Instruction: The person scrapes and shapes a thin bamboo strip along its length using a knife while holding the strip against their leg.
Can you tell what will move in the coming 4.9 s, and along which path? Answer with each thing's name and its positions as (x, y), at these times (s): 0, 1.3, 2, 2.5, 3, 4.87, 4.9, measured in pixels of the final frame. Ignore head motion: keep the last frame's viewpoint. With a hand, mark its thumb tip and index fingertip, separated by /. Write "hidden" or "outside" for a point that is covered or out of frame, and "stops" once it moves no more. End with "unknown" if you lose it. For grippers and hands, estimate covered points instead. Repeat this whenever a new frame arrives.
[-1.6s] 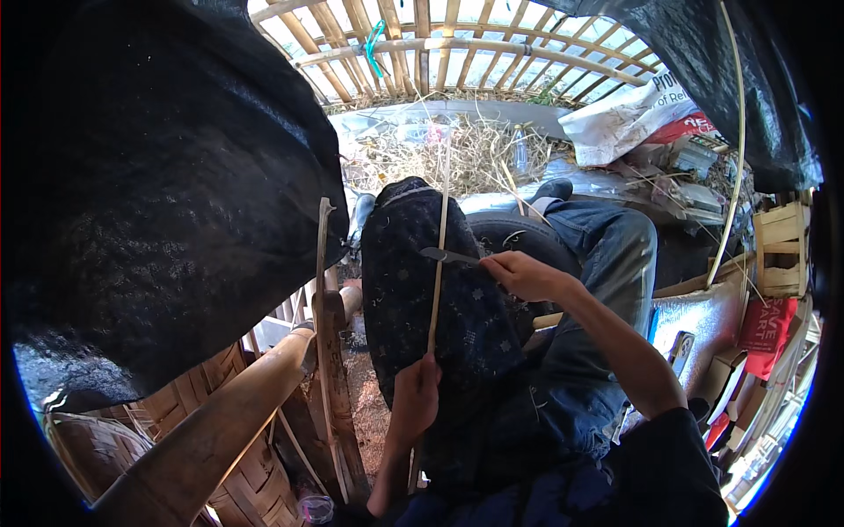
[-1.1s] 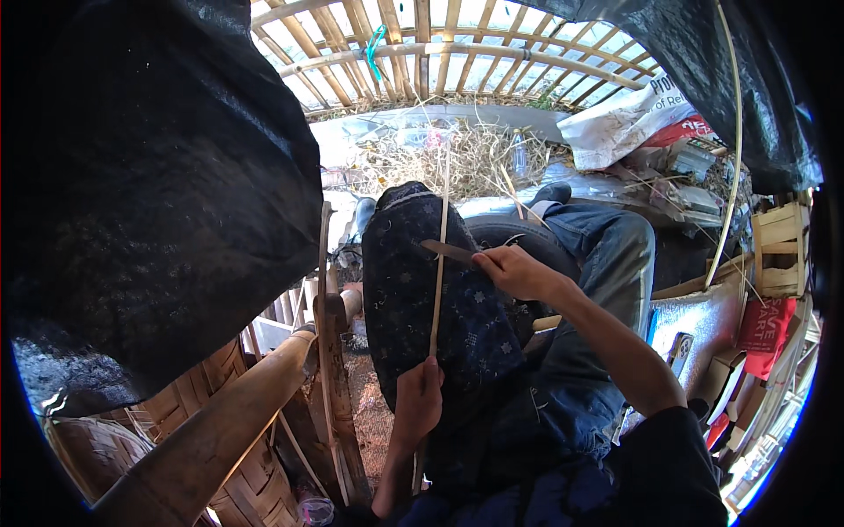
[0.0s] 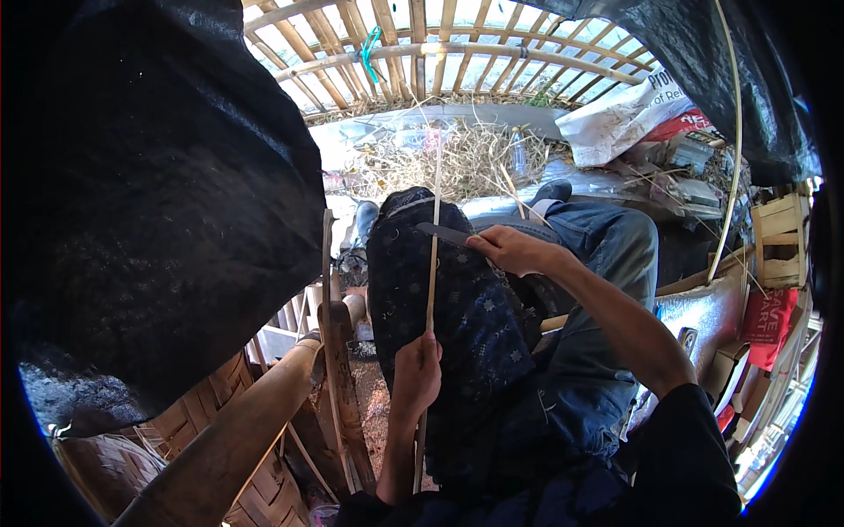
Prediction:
thin bamboo strip: (433, 277) (428, 289) (433, 294) (439, 278) (445, 285) (433, 293) (434, 293)
knife with green handle: (466, 238) (468, 218) (467, 256) (455, 218) (462, 242) (447, 250) (447, 250)
left hand: (429, 332)/(434, 363) (424, 361)/(431, 374) (431, 361)/(436, 373) (435, 338)/(438, 352) (439, 341)/(444, 358) (431, 347)/(441, 358) (431, 347)/(442, 358)
right hand: (467, 243)/(482, 257) (473, 221)/(482, 233) (472, 259)/(489, 268) (458, 218)/(474, 230) (465, 245)/(478, 263) (448, 252)/(466, 260) (449, 249)/(466, 258)

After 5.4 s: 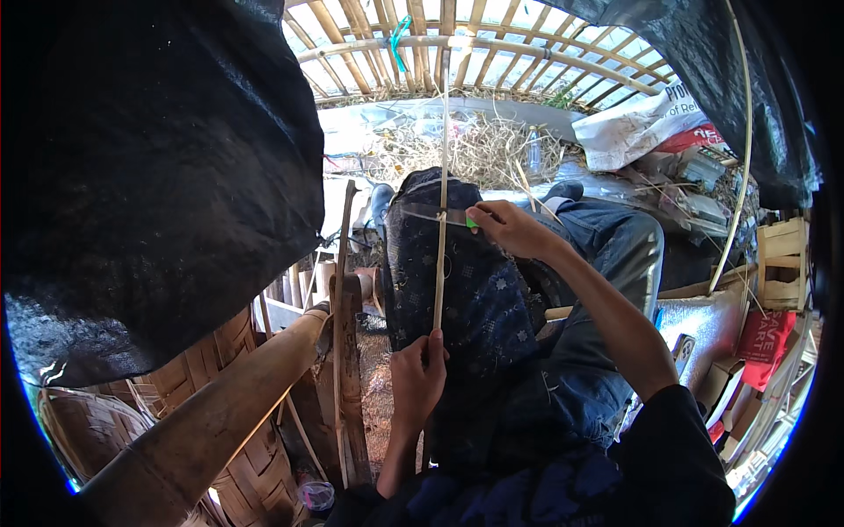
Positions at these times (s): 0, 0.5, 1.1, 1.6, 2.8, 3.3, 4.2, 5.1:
thin bamboo strip: (442, 250) (446, 261) (448, 266) (448, 264) (450, 264) (445, 271) stops
knife with green handle: (459, 217) (463, 219) (467, 229) (469, 227) (476, 251) (460, 246) (476, 275) (467, 251)
right hand: (470, 210)/(479, 234) (467, 219)/(474, 238) (470, 229)/(473, 245) (473, 225)/(486, 244) (480, 254)/(489, 268) (464, 243)/(473, 255) (490, 279)/(504, 271) (476, 254)/(495, 256)

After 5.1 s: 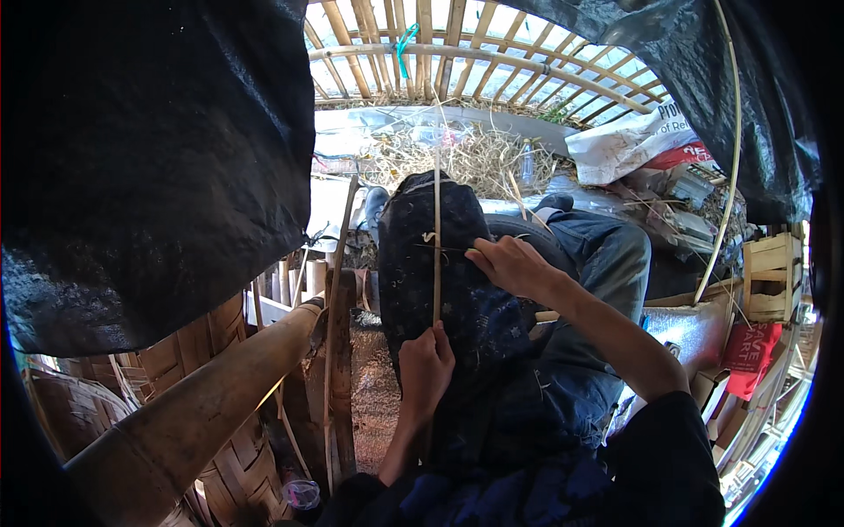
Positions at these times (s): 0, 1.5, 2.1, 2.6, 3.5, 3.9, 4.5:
thin bamboo strip: (438, 269) (437, 262) (452, 257) (462, 260) (439, 286) stops
knife with green handle: (462, 250) (477, 291) (483, 209) (491, 219) (485, 213) (479, 218) (483, 267)
left hand: (441, 323)/(441, 345) (434, 324)/(434, 350) (445, 334)/(442, 356) (453, 337)/(447, 360) (421, 353)/(426, 388) stops
right hand: (471, 254)/(488, 257) (492, 293)/(505, 292) (498, 214)/(505, 220) (494, 213)/(513, 230) (493, 212)/(500, 226) (485, 218)/(494, 233) (492, 268)/(504, 283)

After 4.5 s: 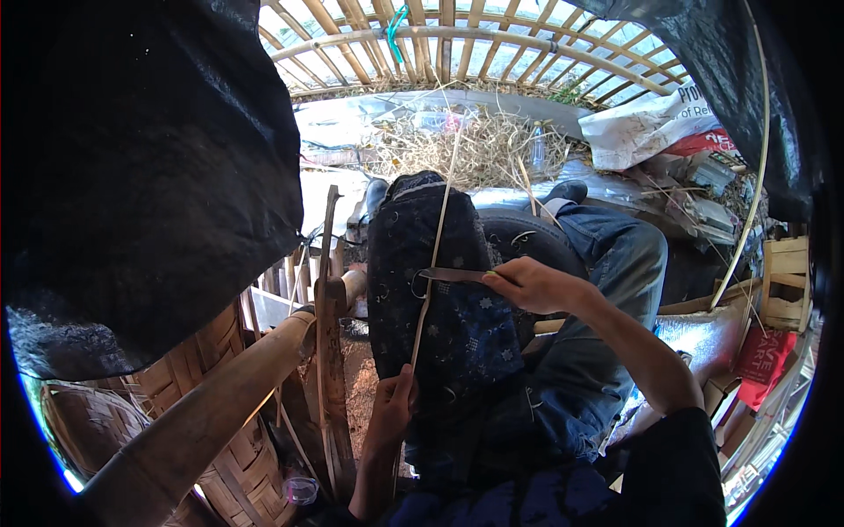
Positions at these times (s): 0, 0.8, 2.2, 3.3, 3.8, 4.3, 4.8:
thin bamboo strip: (427, 295) (425, 285) (439, 271) (460, 272) (443, 260) (482, 289) (460, 264)
knife with green handle: (477, 277) (464, 240) (474, 247) (502, 254) (513, 258) (526, 199) (507, 226)
left hand: (404, 365)/(407, 402) (406, 349)/(408, 388) (428, 345)/(430, 380) (448, 340)/(443, 366) (422, 331)/(428, 373) (443, 366)/(451, 408) (446, 328)/(454, 353)
right hand: (486, 279)/(502, 292) (468, 241)/(484, 259) (483, 258)/(507, 287) (508, 256)/(518, 293) (519, 267)/(519, 302) (496, 232)/(513, 229) (497, 253)/(507, 253)

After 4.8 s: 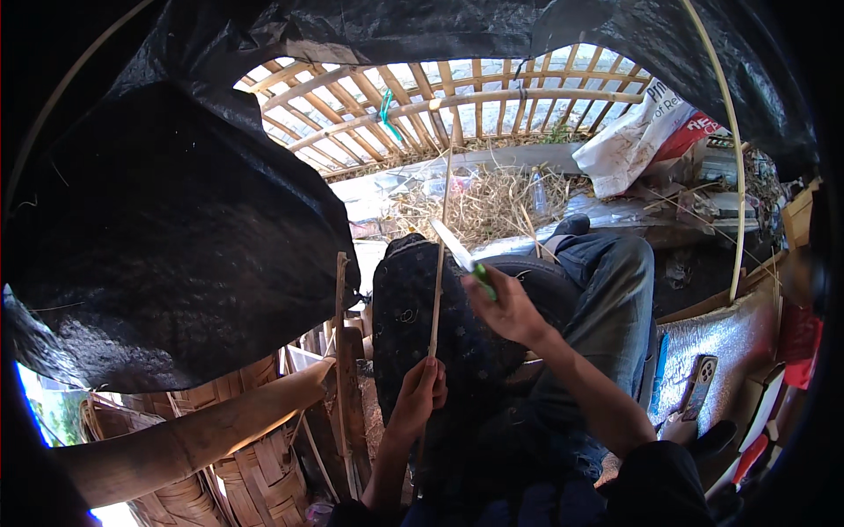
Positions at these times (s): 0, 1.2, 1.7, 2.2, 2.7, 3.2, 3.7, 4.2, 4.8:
thin bamboo strip: (437, 303) (422, 358) (421, 364) (421, 386) (441, 380) (416, 360) (419, 366) (405, 360) (422, 366)
knife with green handle: (471, 266) (454, 338) (446, 335) (448, 268) (472, 253) (451, 302) (442, 304) (449, 244) (453, 311)
left hand: (430, 356)/(439, 378) (413, 382)/(423, 404) (411, 383)/(422, 404) (407, 426)/(412, 445) (433, 409)/(438, 427) (406, 385)/(418, 395) (409, 401)/(422, 405) (406, 380)/(419, 391) (418, 390)/(425, 401)
right hand: (463, 289)/(476, 289) (457, 346)/(482, 344) (448, 342)/(471, 341) (444, 272)/(464, 276) (452, 267)/(456, 281) (456, 303)/(475, 311) (444, 311)/(468, 315) (453, 237)/(469, 256) (454, 316)/(477, 319)

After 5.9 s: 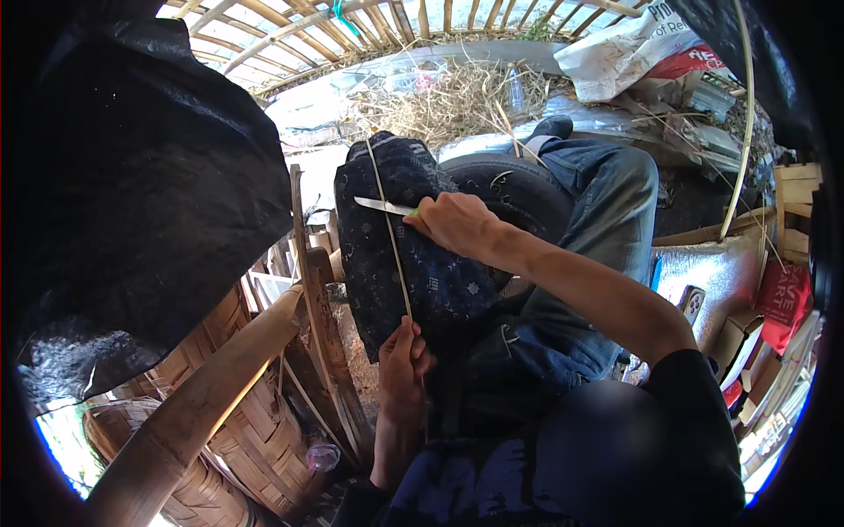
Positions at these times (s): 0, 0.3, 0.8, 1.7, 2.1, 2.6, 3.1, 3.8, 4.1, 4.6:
thin bamboo strip: (405, 292) (431, 304) (409, 289) (410, 292) (400, 293) (406, 292) (402, 330) (400, 292) (392, 314) (405, 293)
knife with green handle: (409, 212) (411, 181) (456, 140) (434, 215) (418, 215) (430, 167) (422, 179) (425, 185) (411, 150) (431, 193)
left hand: (404, 319)/(418, 333) (420, 334)/(433, 349) (409, 312)/(421, 322) (412, 323)/(421, 334) (405, 329)/(414, 341) (406, 326)/(419, 334) (400, 370)/(412, 380) (397, 322)/(413, 331) (388, 363)/(404, 376) (397, 323)/(402, 324)
right hand: (409, 217)/(438, 222) (406, 189)/(433, 199) (456, 136)/(470, 149) (432, 222)/(458, 229) (419, 223)/(446, 228) (435, 164)/(453, 185) (423, 181)/(443, 198) (424, 186)/(448, 202) (410, 156)/(431, 174) (435, 194)/(458, 212)

